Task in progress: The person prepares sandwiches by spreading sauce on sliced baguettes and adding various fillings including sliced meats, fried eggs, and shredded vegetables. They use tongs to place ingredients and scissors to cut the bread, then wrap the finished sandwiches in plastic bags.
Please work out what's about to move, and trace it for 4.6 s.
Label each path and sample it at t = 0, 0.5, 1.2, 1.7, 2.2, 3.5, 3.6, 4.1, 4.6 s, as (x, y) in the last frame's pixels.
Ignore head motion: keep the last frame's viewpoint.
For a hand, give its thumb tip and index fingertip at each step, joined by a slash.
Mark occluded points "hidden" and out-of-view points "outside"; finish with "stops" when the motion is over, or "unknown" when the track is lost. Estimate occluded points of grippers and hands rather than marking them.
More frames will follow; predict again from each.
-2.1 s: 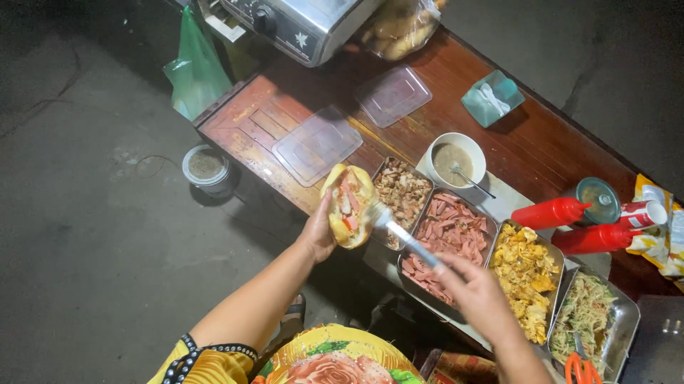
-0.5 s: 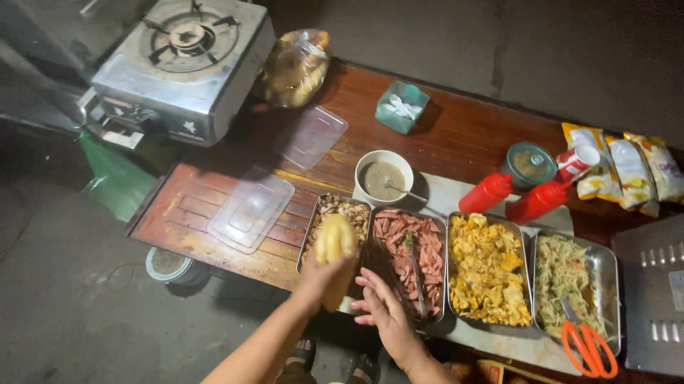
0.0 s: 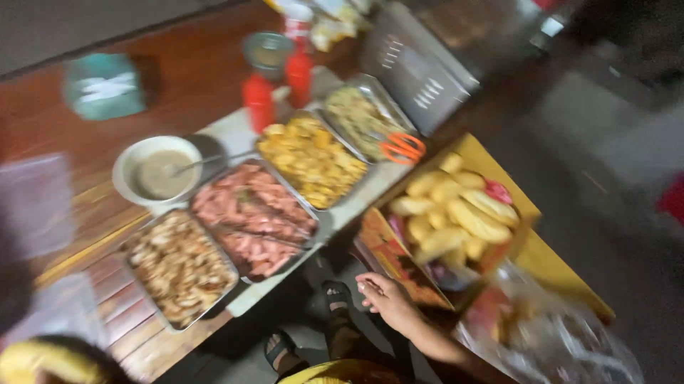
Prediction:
large clear plastic bag: (545, 331) (570, 342) (615, 328) (653, 322) (647, 328) (674, 318) (683, 322) (679, 314) (665, 319)
small baguette: (441, 244) (441, 244) (451, 237) (572, 317) (570, 326) (604, 318) stops
right hand: (361, 286)/(356, 280) (538, 340)/(555, 322) (682, 363)/(669, 327) outside outside outside outside outside outside

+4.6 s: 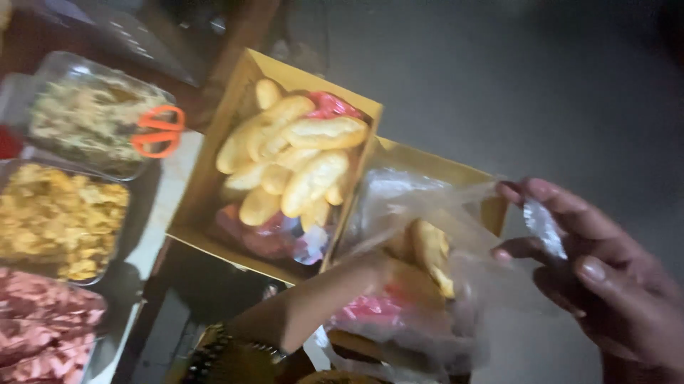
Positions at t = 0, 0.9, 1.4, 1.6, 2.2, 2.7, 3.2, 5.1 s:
large clear plastic bag: (422, 277) (409, 259) (411, 249) (414, 248) (405, 258) (392, 261) (398, 259) (402, 266)
small baguette: (314, 181) (395, 257) (365, 248) (365, 248) (365, 248) (365, 248) (365, 248) hidden
small baguette: (326, 132) (326, 132) (331, 172) (403, 274) (350, 287) (350, 287) (350, 287) hidden
small baguette: (296, 158) (296, 158) (296, 158) (296, 158) (296, 175) (366, 221) (366, 221) hidden
small baguette: (315, 213) (315, 213) (315, 213) (315, 213) (315, 213) (265, 192) (279, 201) hidden
left hand: (417, 302)/(407, 292) (370, 202)/(373, 194) (321, 191)/(317, 191) (360, 283)/(366, 253) (275, 188)/(276, 179) (318, 221)/(322, 210) (288, 214)/(298, 202) (507, 303)/(484, 293)
right hand: (578, 260)/(528, 187) (554, 209)/(517, 161) (554, 209)/(518, 168) (548, 199)/(510, 160) (540, 200)/(505, 164) (524, 192)/(487, 157) (516, 193)/(482, 160) (567, 259)/(551, 237)

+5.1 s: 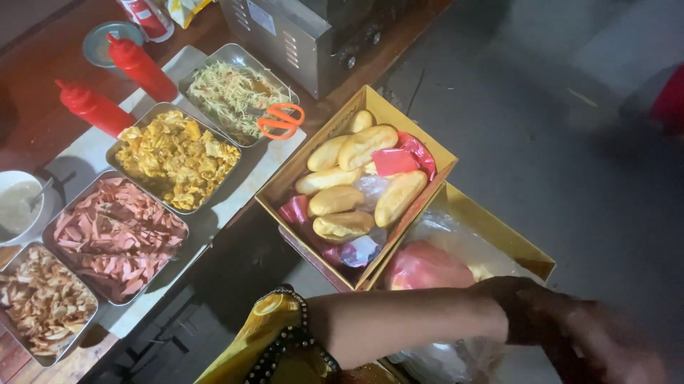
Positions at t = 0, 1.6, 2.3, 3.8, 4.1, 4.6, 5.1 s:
split baguette for sandwich: (343, 225) (355, 214) (354, 201) outside outside outside outside
metal spoon: hidden (46, 189) (46, 189) (46, 189) (46, 189) (15, 186) outside
left hand: (552, 315)/(530, 310) (338, 236)/(350, 209) (351, 231)/(333, 181) outside/(52, 255) outside outside outside
right hand: (600, 319)/(589, 297) (593, 290)/(600, 289) (367, 247)/(354, 199) (60, 259)/(37, 220) (47, 189)/(72, 177) (25, 166)/(23, 172) outside

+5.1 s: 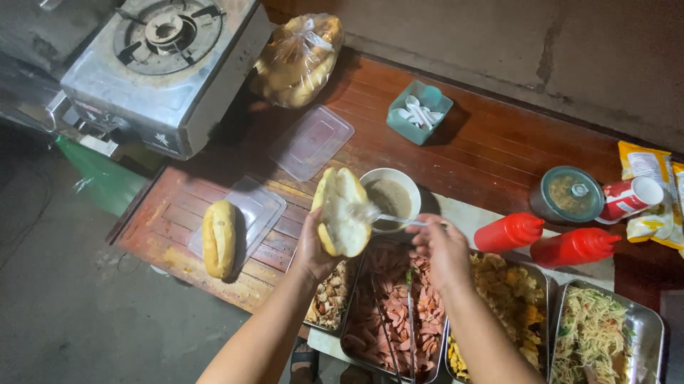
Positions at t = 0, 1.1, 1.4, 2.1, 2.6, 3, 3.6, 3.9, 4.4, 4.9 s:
metal tongs: (401, 320) (397, 315) (414, 324) (517, 362) (542, 376) (515, 369) (495, 351) (456, 350) (497, 361) (524, 368)
split baguette for sandwich: (343, 212) (298, 267) (301, 278) (344, 303) (386, 311) (363, 313) (389, 310) (390, 313) (359, 299) (363, 293)
left hand: (320, 207)/(341, 218) (276, 263)/(298, 262) (277, 275)/(298, 272) (327, 288)/(345, 298) (370, 296)/(387, 306) (349, 298)/(367, 320) (369, 291)/(393, 302) (371, 293)/(394, 308) (342, 283)/(360, 297) (343, 279)/(362, 287)
right hand: (431, 221)/(420, 217) (383, 346)/(419, 313) (420, 376)/(438, 350) outside outside outside outside outside/(466, 373) outside outside

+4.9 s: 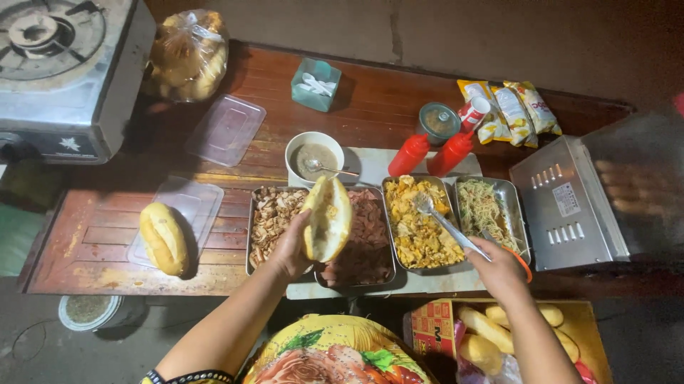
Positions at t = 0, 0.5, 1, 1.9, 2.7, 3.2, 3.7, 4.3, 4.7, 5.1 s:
metal tongs: (449, 226) (380, 227) (494, 227) (505, 227) (454, 210) (437, 188) (431, 192) (451, 213) stops
split baguette for sandwich: (327, 219) (322, 200) (320, 214) (427, 196) (424, 176) (406, 170) (407, 182) (352, 199) (326, 205) (345, 187)
red squeeze bottle: (409, 155) (409, 155) (409, 155) (409, 155) (409, 155) (409, 155) (409, 155) (409, 155) (407, 159) (451, 89)
left hand: (309, 209)/(324, 218) (302, 197)/(320, 198) (303, 207)/(319, 208) (415, 186)/(420, 195) (410, 169)/(419, 168) (387, 167)/(398, 168) (391, 178)/(400, 182) (331, 194)/(348, 197) (306, 207)/(321, 204) (332, 190)/(337, 187)
right hand: (466, 255)/(469, 246) (402, 261)/(403, 235) (503, 250)/(511, 238) (522, 246)/(522, 242) (494, 232)/(486, 217) (469, 210)/(467, 190) (458, 214)/(456, 197) (425, 225)/(433, 196) (413, 153)/(408, 151) (445, 111)/(441, 97)

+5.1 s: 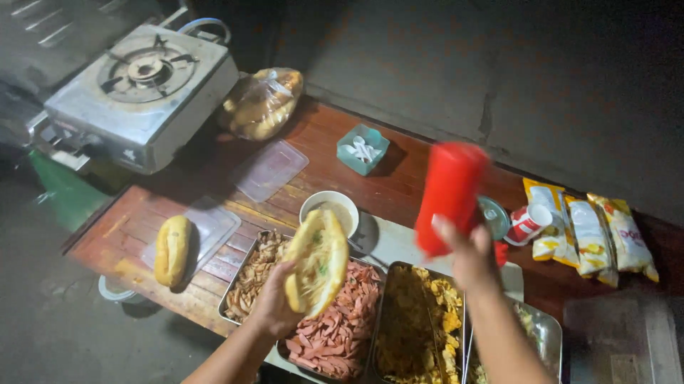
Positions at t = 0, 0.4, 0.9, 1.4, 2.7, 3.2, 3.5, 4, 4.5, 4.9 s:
metal tongs: (451, 331) (451, 331) (451, 331) (451, 331) (364, 306) (345, 314) (323, 309) (330, 294) (319, 309) (341, 292)
split baguette for sandwich: (317, 262) (342, 252) (348, 265) (317, 282) (264, 312) (265, 313) (264, 316) (237, 317) (252, 306) (237, 311)
red squeeze bottle: (449, 198) (428, 258) (438, 229) (433, 249) (429, 240) stops
left hand: (299, 262)/(313, 259) (322, 251)/(347, 248) (326, 259)/(349, 256) (302, 277)/(318, 275) (249, 320)/(259, 314) (251, 315)/(264, 311) (245, 314)/(260, 311) (220, 320)/(237, 315) (233, 309)/(252, 304) (220, 308)/(240, 314)
right hand: (431, 221)/(441, 202) (401, 272)/(432, 237) (406, 236)/(442, 211) (423, 241)/(435, 243) (378, 331)/(379, 333) (343, 355)/(348, 340) (319, 354)/(325, 338) (318, 327)/(329, 315) (313, 358)/(318, 339) (326, 323)/(340, 314)

